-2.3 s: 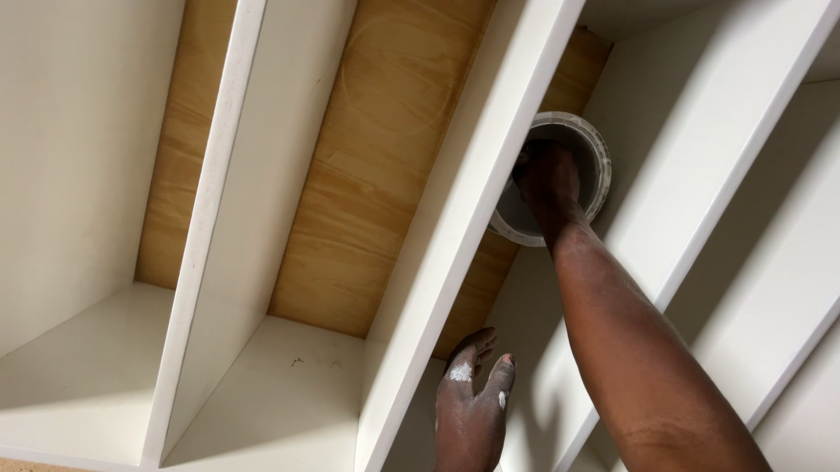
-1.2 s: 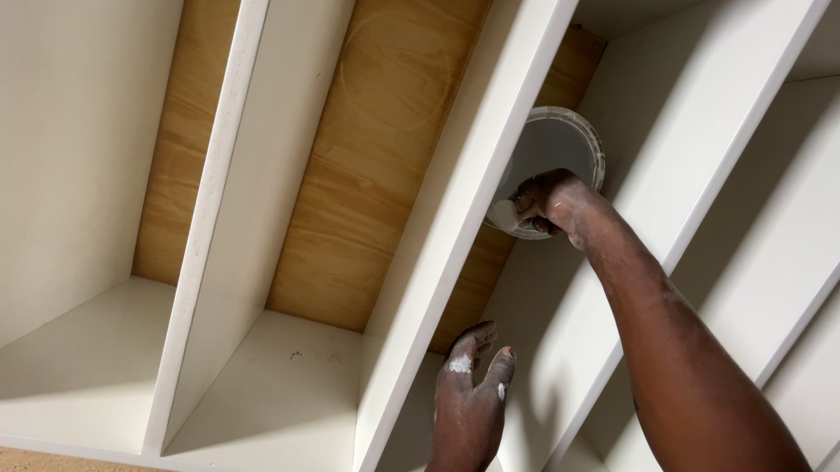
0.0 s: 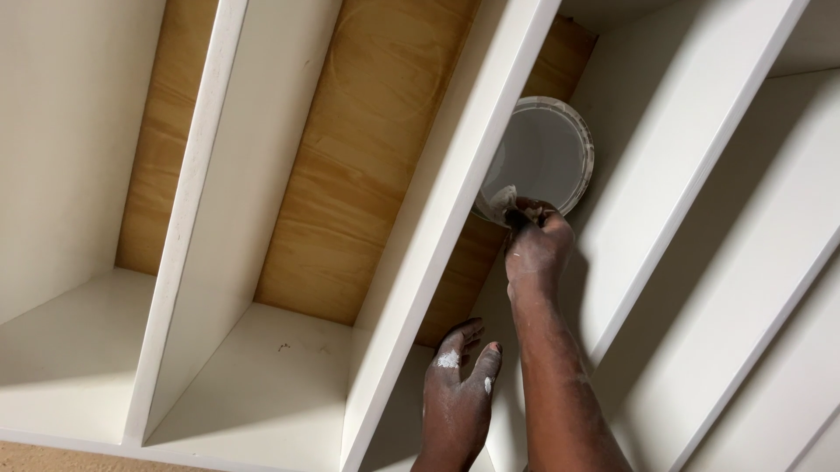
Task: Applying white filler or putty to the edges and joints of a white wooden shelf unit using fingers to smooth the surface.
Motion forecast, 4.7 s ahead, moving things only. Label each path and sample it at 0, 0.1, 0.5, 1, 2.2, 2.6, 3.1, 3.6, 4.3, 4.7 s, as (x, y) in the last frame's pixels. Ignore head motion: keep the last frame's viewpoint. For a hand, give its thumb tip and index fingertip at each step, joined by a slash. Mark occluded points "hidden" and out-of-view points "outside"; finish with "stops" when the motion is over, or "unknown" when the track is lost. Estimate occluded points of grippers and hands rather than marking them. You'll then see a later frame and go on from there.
white paint-soaked cloth wad: (507, 203) (497, 207) (520, 244) (527, 207) (516, 201) (498, 217) (553, 170) (649, 147) (800, 99) outside
left hand: (492, 346)/(486, 323) (492, 349)/(485, 325) (485, 355)/(479, 328) (464, 380)/(464, 350) (462, 397)/(465, 362) (472, 388)/(476, 358) (481, 354)/(498, 336) (504, 300)/(512, 285) (610, 294)/(586, 250) (610, 256)/(593, 228)
right hand: (507, 214)/(515, 200) (503, 215)/(501, 202) (535, 238)/(539, 239) (558, 194)/(551, 195) (527, 183)/(509, 181) (507, 216)/(503, 215) (573, 176)/(554, 150) (684, 141)/(650, 120) (820, 111)/(812, 77) outside

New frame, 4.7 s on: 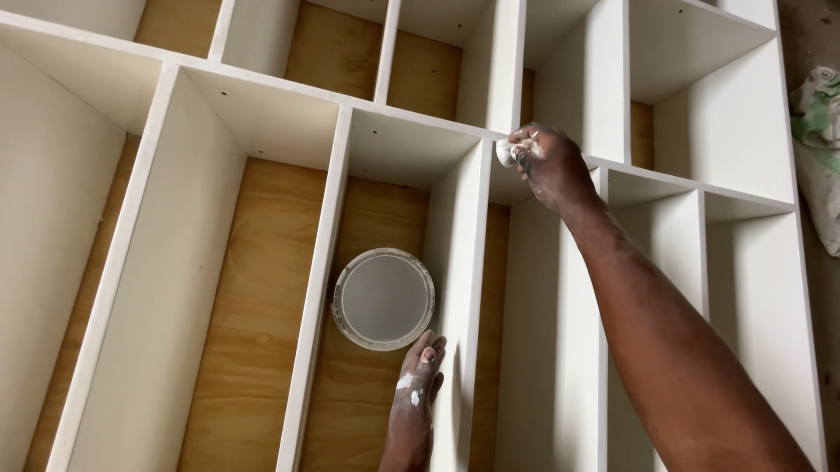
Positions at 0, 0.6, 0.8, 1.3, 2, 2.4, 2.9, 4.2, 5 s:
white paint-soaked cloth wad: (512, 151) (499, 140) (495, 202) (499, 130) (503, 192) (497, 153) (481, 296) outside outside
left hand: (425, 354)/(431, 333) (404, 351)/(411, 342) (402, 353)/(412, 342) (404, 354)/(420, 341) (406, 354)/(421, 342) (402, 353)/(419, 341) (387, 385)/(408, 376) outside outside
right hand: (518, 150)/(510, 144) (501, 140)/(497, 139) (487, 209)/(492, 221) (503, 136)/(497, 128) (515, 201)/(493, 199) (499, 160)/(495, 159) (472, 300)/(479, 301) outside outside

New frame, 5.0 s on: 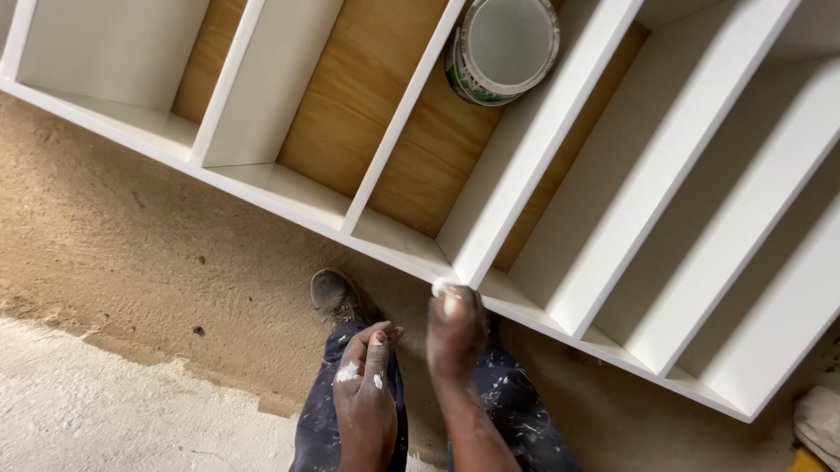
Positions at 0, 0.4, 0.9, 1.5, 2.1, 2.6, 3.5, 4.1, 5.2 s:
white paint-soaked cloth wad: (446, 292) (570, 336) (505, 293) (458, 251) (493, 288) (387, 259) (517, 328) (619, 371) (766, 434)
left hand: (374, 338)/(391, 327) (461, 349)/(472, 338) (459, 350)/(471, 342) (415, 335)/(429, 327) (389, 335)/(404, 326) (343, 339)/(359, 329) (455, 354)/(465, 347) (580, 386)/(580, 384) (750, 465)/(698, 447)
right hand: (439, 296)/(449, 289) (566, 335)/(578, 334) (506, 287)/(515, 278) (475, 247)/(464, 249) (501, 296)/(496, 284) (380, 264)/(393, 253) (515, 331)/(522, 329) (621, 375)/(620, 378) (767, 435)/(776, 437)

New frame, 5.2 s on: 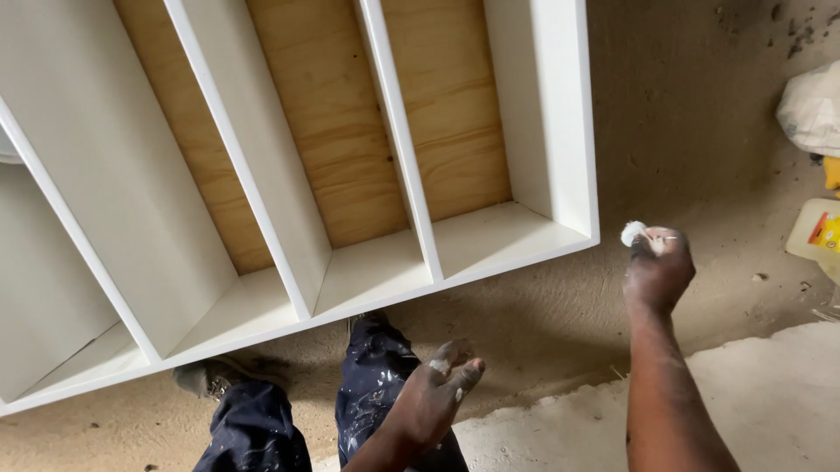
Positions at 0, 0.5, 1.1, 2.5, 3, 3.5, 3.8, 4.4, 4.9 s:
white paint-soaked cloth wad: (638, 236) (608, 225) (566, 269) (435, 91) (442, 114) (454, 220) (453, 254) (212, 270) outside
left hand: (481, 358)/(476, 346) (466, 353)/(471, 353) (468, 342)/(473, 336) (353, 302)/(371, 317) (393, 270)/(409, 284) (398, 294)/(412, 313) (376, 308)/(395, 325) (139, 327)/(166, 327) outside
right hand: (639, 237)/(649, 234) (610, 228)/(617, 230) (577, 271)/(567, 270) (447, 100)/(440, 91) (454, 123)/(446, 116) (462, 216)/(449, 211) (467, 252)/(454, 246) (225, 267)/(232, 275) outside

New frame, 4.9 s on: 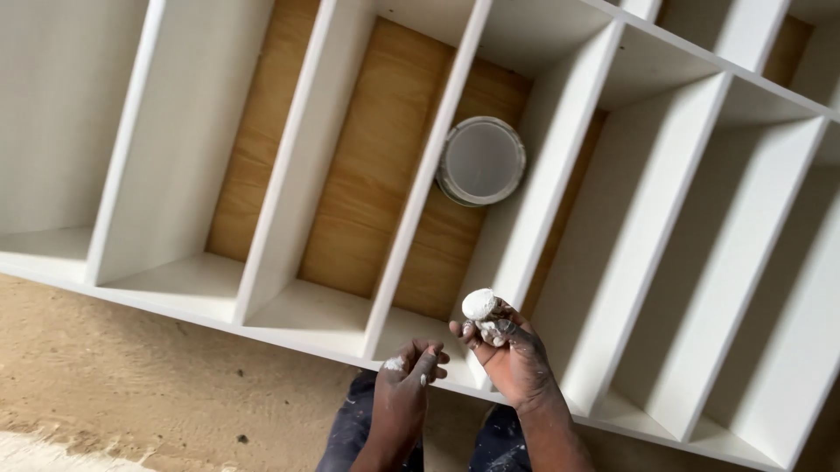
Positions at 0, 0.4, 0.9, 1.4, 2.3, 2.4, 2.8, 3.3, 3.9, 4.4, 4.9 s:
white paint-soaked cloth wad: (482, 311) (465, 307) (487, 325) (535, 314) (481, 143) (481, 145) (479, 154) (476, 165) (458, 167) (458, 153) (512, 100)
left hand: (433, 348)/(444, 352) (411, 353)/(423, 345) (447, 367)/(456, 363) (474, 342)/(484, 327) (471, 161)/(472, 166) (469, 165)/(469, 171) (463, 167)/(464, 173) (459, 173)/(457, 182) (453, 176)/(452, 187) (457, 173)/(456, 181) (462, 166)/(457, 178)
right hand: (493, 325)/(483, 306) (468, 325)/(459, 309) (494, 341)/(492, 326) (556, 319)/(539, 302) (476, 142)/(480, 140) (478, 146)/(482, 146) (479, 159)/(481, 162) (490, 163)/(483, 163) (473, 155)/(464, 162) (465, 153)/(464, 157) (518, 105)/(514, 102)

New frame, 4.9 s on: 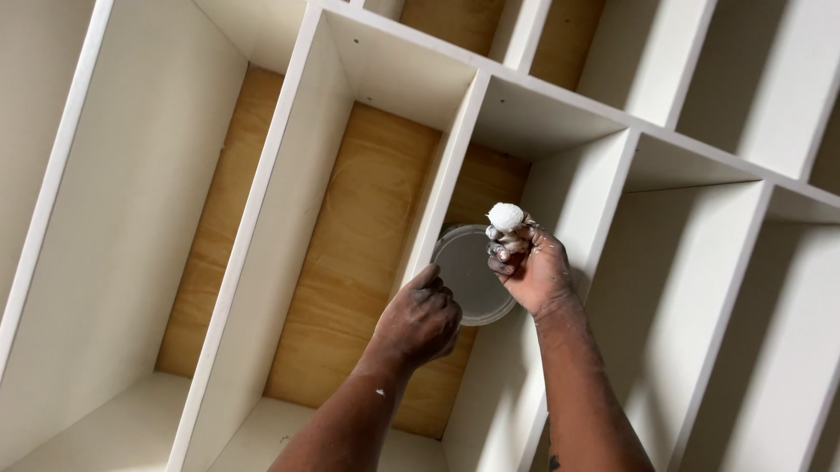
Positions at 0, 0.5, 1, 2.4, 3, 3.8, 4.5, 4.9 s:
white paint-soaked cloth wad: (507, 223) (522, 173) (536, 90) (511, 75) (486, 60) (583, 103) (534, 165) (485, 265)
left hand: (447, 314)/(441, 328) (463, 300)/(479, 259) (479, 155)/(437, 154) (467, 127)/(450, 164) (472, 128)/(458, 163) (466, 128)/(452, 165) (461, 134)/(451, 164) (474, 139)/(446, 167)
right hand: (514, 229)/(509, 226) (529, 185)/(534, 163) (536, 95)/(539, 79) (508, 76)/(512, 69) (481, 67)/(489, 60) (579, 105)/(584, 97) (539, 167)/(539, 166) (484, 277)/(485, 260)

